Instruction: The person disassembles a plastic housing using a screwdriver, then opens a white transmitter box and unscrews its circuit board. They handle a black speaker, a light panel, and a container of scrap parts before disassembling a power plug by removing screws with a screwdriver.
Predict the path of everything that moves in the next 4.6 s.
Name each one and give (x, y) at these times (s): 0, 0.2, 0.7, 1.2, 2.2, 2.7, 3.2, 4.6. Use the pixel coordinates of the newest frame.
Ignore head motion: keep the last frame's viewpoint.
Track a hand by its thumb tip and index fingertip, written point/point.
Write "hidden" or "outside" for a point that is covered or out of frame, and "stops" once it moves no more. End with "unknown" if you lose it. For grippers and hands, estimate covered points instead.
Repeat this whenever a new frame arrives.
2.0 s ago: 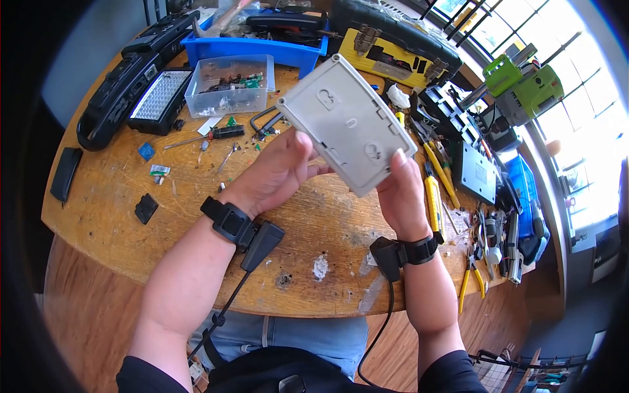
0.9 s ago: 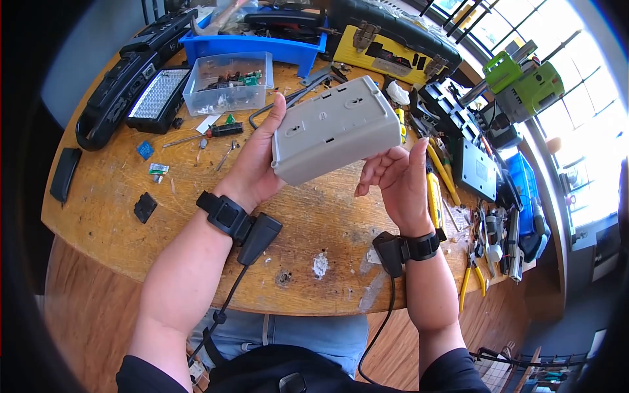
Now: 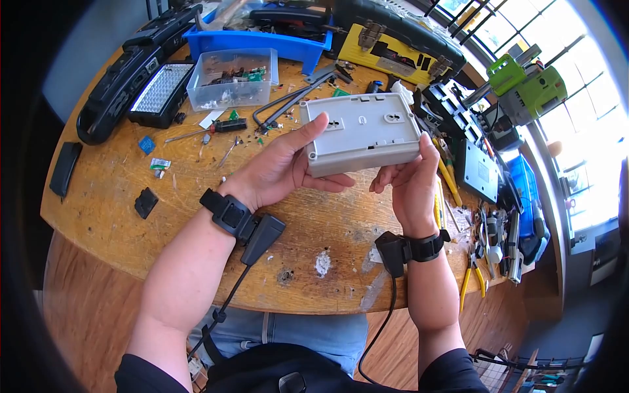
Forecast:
white plastic transmitter box: (361, 134) (362, 135) (363, 133) (364, 127) (374, 136) (368, 139) (368, 141) (369, 144)
left hand: (318, 107)/(347, 129) (322, 115)/(344, 141) (321, 115)/(342, 137) (335, 128)/(348, 134) (351, 181)/(349, 120) (342, 184)/(351, 118) (341, 185)/(351, 117) (316, 120)/(352, 142)
right hand: (431, 135)/(383, 150) (431, 133)/(383, 149) (432, 134)/(380, 149) (389, 143)/(368, 161) (438, 146)/(418, 113) (414, 152)/(418, 110) (415, 160)/(418, 113) (387, 198)/(429, 108)

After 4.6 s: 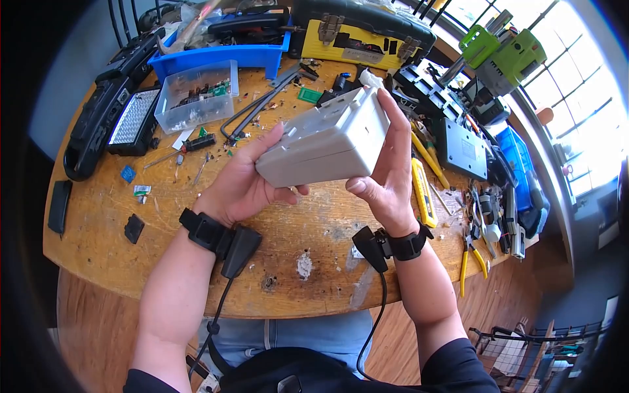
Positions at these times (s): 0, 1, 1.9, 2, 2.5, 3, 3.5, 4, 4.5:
white plastic transmitter box: (324, 140) (334, 135) (333, 130) (327, 127) (314, 124) (314, 125) (314, 124) (320, 126) (133, 114)
left hand: (271, 125)/(312, 140) (284, 150)/(300, 109) (275, 125)/(292, 102) (276, 126)/(287, 98) (295, 146)/(263, 90) (296, 151)/(263, 91) (298, 153)/(263, 86) (278, 118)/(290, 103) (132, 201)/(92, 135)
right hand: (341, 195)/(384, 91) (345, 189)/(396, 91) (347, 181)/(391, 93) (346, 177)/(388, 92) (369, 131)/(374, 102) (369, 131)/(370, 103) (370, 131)/(372, 102) (384, 131)/(373, 101) (403, 125)/(373, 102)

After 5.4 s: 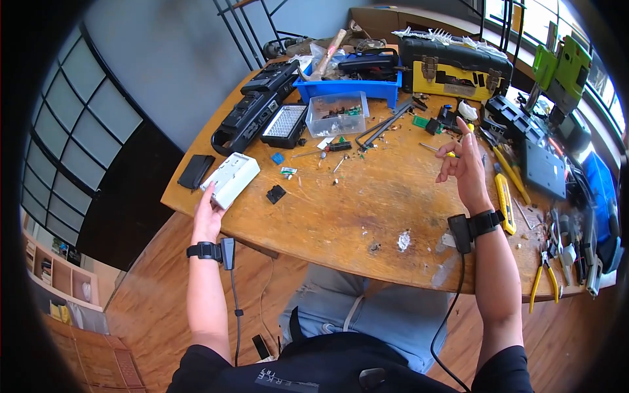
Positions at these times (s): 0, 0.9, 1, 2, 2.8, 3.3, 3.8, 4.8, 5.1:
small black plastic plate: (276, 194) (275, 191) (276, 186) hidden hidden (411, 147) (418, 164) (417, 154) (415, 155)
left hand: (212, 183)/(217, 183) (281, 195)/(268, 187) (282, 190)/(268, 183) (468, 97)/(462, 92) (455, 110)/(459, 114) (399, 133)/(419, 132) (412, 164)/(413, 149) (409, 165)/(409, 146) (406, 165)/(409, 146)
right hand: (469, 134)/(457, 122) (468, 134)/(455, 123) (468, 134)/(455, 124) (474, 138)/(461, 127) (466, 137)/(458, 128) (426, 164)/(435, 125) (412, 184)/(411, 149) (418, 169)/(420, 137) (424, 163)/(421, 142)

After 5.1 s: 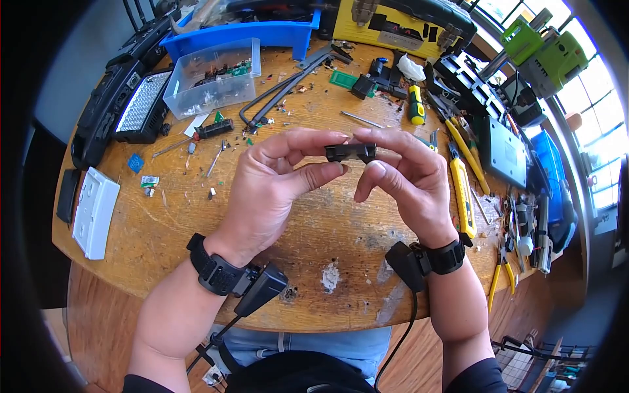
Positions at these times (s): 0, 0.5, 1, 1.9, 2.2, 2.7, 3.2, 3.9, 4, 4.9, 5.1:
small black plastic plate: (351, 152) (363, 150) (367, 159) (378, 154) (384, 153) (385, 157) (400, 225) (410, 212) (411, 209) (411, 223) (415, 218)
black LED light panel: (144, 106) (144, 106) (144, 106) (144, 106) (150, 101) (103, 76) (266, 110) (279, 133) (279, 133) (283, 135) (275, 140)
left hand: (332, 173)/(337, 134) (335, 167)/(336, 131) (334, 160)/(338, 132) (168, 76)/(164, 63) (163, 98)/(136, 79) (113, 65)/(96, 50) (219, 142)/(255, 77) (221, 178)/(240, 93) (218, 177)/(245, 96) (191, 112)/(270, 88) (203, 106)/(278, 89)
right hand: (368, 172)/(361, 127) (381, 159)/(368, 132) (398, 156)/(362, 124) (398, 166)/(378, 128) (399, 163)/(381, 128) (401, 170)/(381, 131) (435, 249)/(382, 175) (448, 239)/(384, 162) (450, 234)/(384, 160) (451, 251)/(389, 178) (457, 247)/(395, 174)

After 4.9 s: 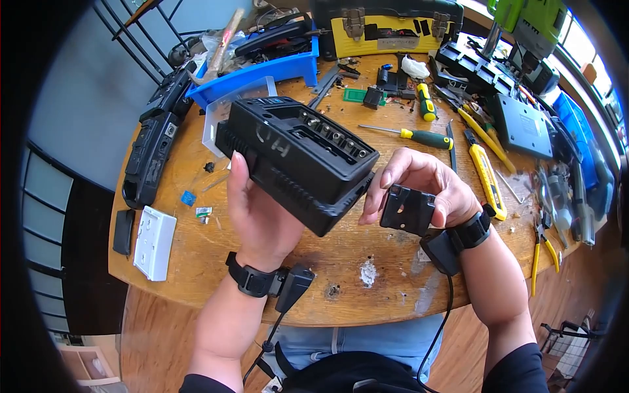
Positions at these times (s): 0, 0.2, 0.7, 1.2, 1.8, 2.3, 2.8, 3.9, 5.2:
small black plastic plate: (408, 210) (411, 206) (406, 207) (403, 209) (404, 209) (399, 197) (403, 192) (403, 183) (420, 164)
black LED light panel: (298, 160) (295, 164) (274, 168) (279, 175) (294, 201) (309, 204) (318, 199) (317, 203) (340, 234)
left hand: (226, 156)/(281, 127) (235, 149)/(290, 123) (248, 147)/(312, 123) (251, 151)/(322, 124) (266, 172)/(337, 146) (280, 182)/(349, 157) (288, 169)/(358, 160) (289, 173)/(348, 146) (276, 179)/(342, 169)
right hand: (449, 230)/(383, 177) (455, 226)/(389, 172) (449, 227)/(383, 173) (444, 230)/(379, 176) (443, 231)/(382, 175) (434, 229)/(389, 158) (420, 230)/(387, 158) (425, 210)/(395, 142) (456, 180)/(402, 122)

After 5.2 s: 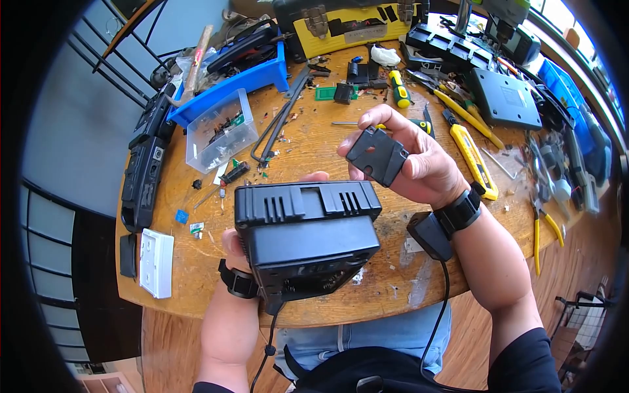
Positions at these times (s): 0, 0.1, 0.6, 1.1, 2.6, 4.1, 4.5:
small black plastic plate: (377, 155) (376, 156) (373, 127) (359, 145) (359, 146) (366, 161) (358, 170)
black LED light panel: (308, 236) (311, 236) (286, 205) (283, 192) (280, 190) (258, 208) (269, 193)
left hand: (243, 191)/(306, 172) (244, 192)/(309, 172) (216, 172)/(277, 146) (211, 169)/(276, 146) (207, 171)/(274, 141) (232, 187)/(297, 144) (230, 186)/(301, 155)
right hand: (416, 167)/(357, 115) (415, 168)/(357, 114) (403, 135)/(363, 94) (387, 151)/(348, 111) (386, 142)/(341, 115) (401, 148)/(332, 137) (387, 182)/(334, 142)

